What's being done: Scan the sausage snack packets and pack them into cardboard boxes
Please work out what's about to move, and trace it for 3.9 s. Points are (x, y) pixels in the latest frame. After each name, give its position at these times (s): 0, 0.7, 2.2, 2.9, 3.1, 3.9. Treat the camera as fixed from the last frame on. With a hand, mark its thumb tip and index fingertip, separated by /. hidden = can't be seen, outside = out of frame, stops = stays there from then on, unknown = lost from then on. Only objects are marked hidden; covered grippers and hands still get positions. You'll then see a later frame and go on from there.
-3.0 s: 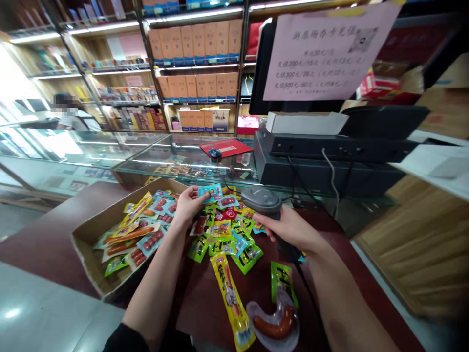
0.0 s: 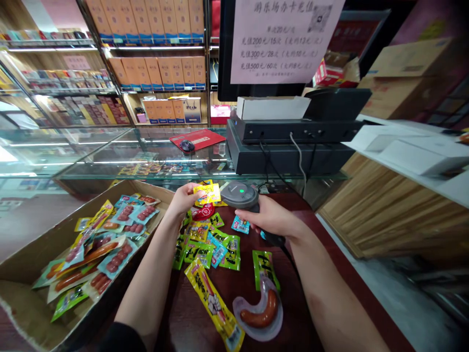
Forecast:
gray handheld barcode scanner: hidden (242, 201) (252, 194) (240, 199) stops
small yellow snack packet: (207, 194) (129, 202) hidden hidden hidden hidden
blue mini sausage packet: hidden hidden (220, 211) (206, 195) (207, 195) (201, 195)
left hand: (207, 193)/(203, 189) (131, 201)/(123, 199) (222, 210)/(219, 206) (208, 195)/(200, 192) (209, 196)/(201, 192) (203, 195)/(194, 191)

